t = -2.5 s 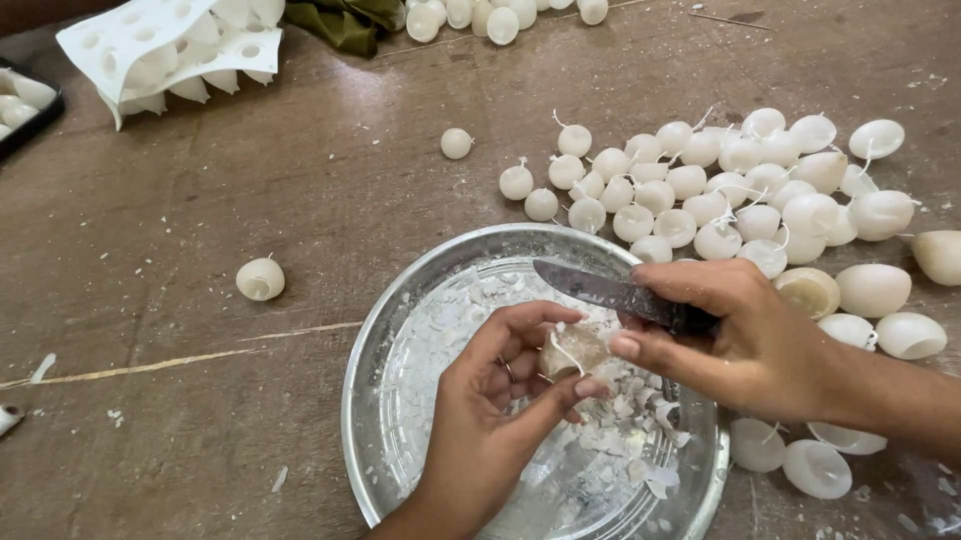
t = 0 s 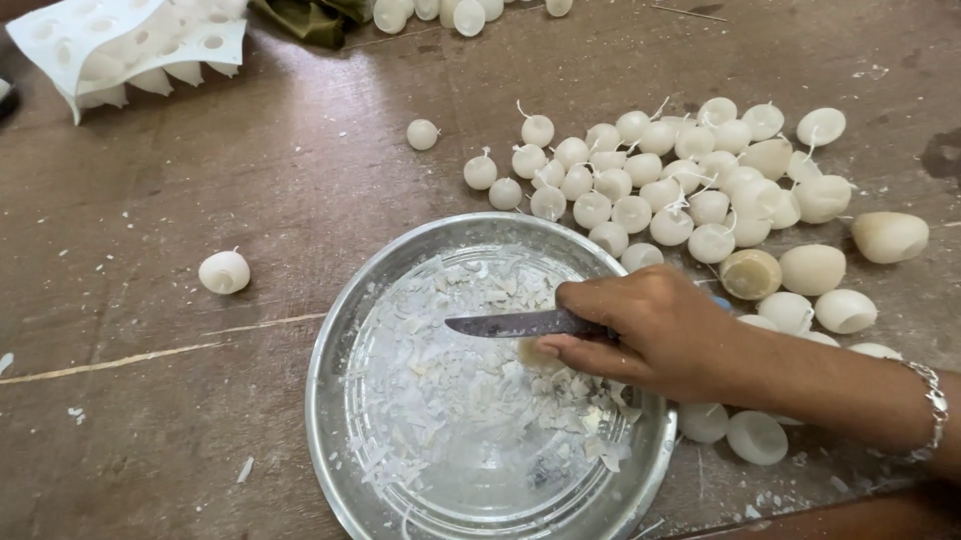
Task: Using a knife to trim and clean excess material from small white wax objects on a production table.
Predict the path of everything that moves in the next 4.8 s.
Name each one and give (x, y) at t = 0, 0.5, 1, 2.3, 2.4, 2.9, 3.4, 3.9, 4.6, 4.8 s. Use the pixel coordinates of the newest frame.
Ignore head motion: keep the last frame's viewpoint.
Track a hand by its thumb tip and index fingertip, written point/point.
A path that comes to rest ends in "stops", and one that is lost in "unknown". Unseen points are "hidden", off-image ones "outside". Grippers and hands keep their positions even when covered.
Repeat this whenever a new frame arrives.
small knife with black handle: (538, 322) (545, 322) (550, 294) (524, 329) (523, 329) (520, 349) (530, 327) (526, 322) (512, 332) (512, 338)
beige egg-shaped wax candle: (538, 353) (541, 353) (548, 332) (537, 354) (536, 354) (531, 363) (547, 354) (546, 352) (532, 355) (533, 357)
right hand: (552, 349)/(582, 345) (553, 348)/(591, 342) (578, 302)/(564, 293) (550, 380)/(496, 301) (550, 376)/(496, 299) (547, 376)/(493, 316) (545, 398)/(495, 288) (544, 389)/(497, 292) (540, 379)/(489, 310) (540, 379)/(487, 312)

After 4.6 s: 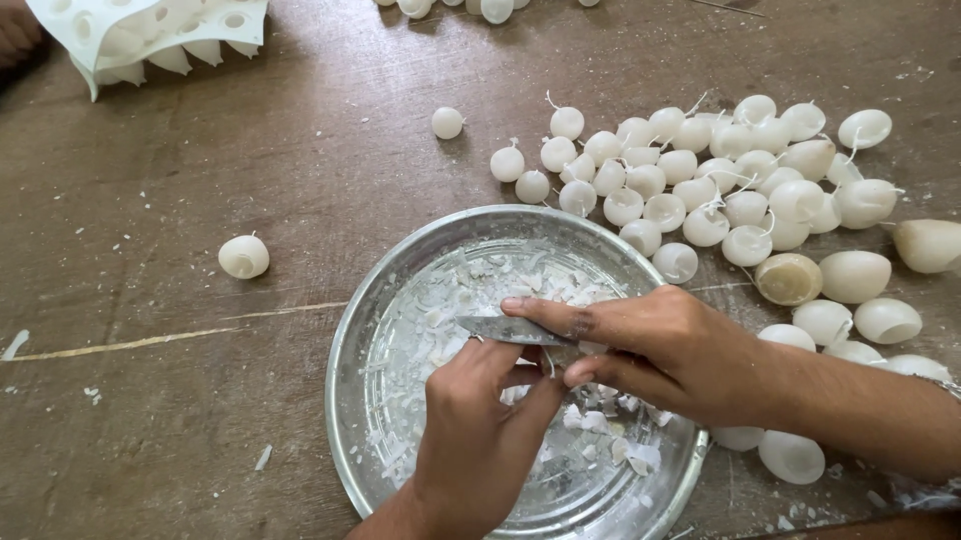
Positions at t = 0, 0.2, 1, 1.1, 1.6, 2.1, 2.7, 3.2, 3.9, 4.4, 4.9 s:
small knife with black handle: (544, 333) (544, 339) (574, 313) (566, 320) (551, 327) (537, 355) (575, 298) (572, 310) (574, 320) (571, 338) (590, 308)
beige egg-shaped wax candle: (563, 357) (563, 360) (572, 348) (574, 350) (564, 354) (568, 346) (572, 337) (577, 345) (581, 350) (575, 359) (587, 348)
left hand: (562, 375)/(559, 351) (566, 375)/(561, 354) (578, 371)/(563, 333) (579, 372)/(565, 331) (562, 374)/(551, 344) (580, 368)/(565, 332) (572, 370)/(560, 317) (566, 369)/(565, 333) (562, 373)/(571, 340) (561, 376)/(574, 359) (565, 366)/(572, 330)
right hand: (572, 382)/(520, 309) (571, 382)/(518, 311) (581, 402)/(545, 258) (576, 402)/(535, 273) (565, 386)/(523, 289) (562, 384)/(518, 319) (580, 371)/(542, 254) (579, 383)/(540, 267) (594, 385)/(544, 293) (590, 382)/(538, 311) (587, 392)/(546, 265)

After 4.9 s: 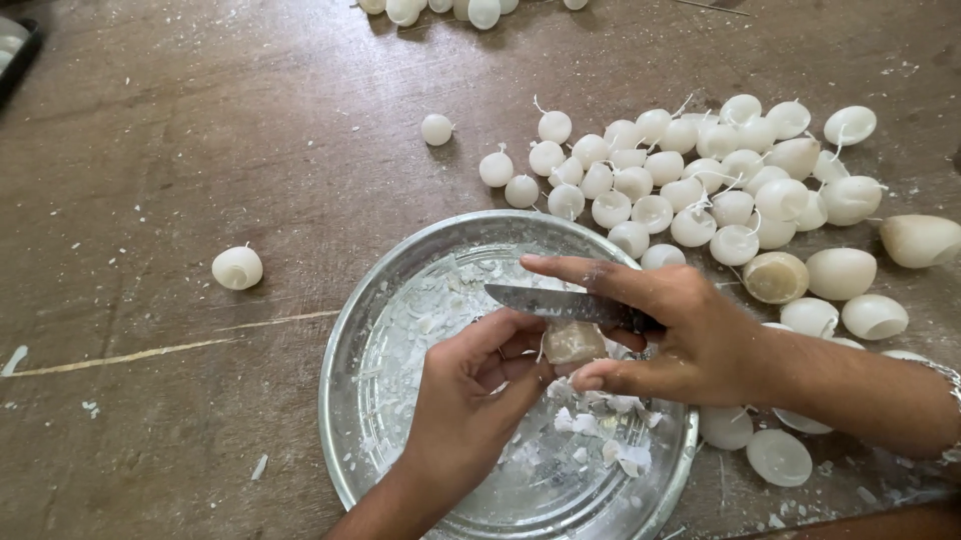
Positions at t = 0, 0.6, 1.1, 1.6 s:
small knife with black handle: (575, 306) (558, 316) (558, 347) (563, 321)
right hand: (574, 389)/(531, 264) (570, 388)/(520, 276) (573, 371)/(530, 320) (572, 391)/(526, 275)

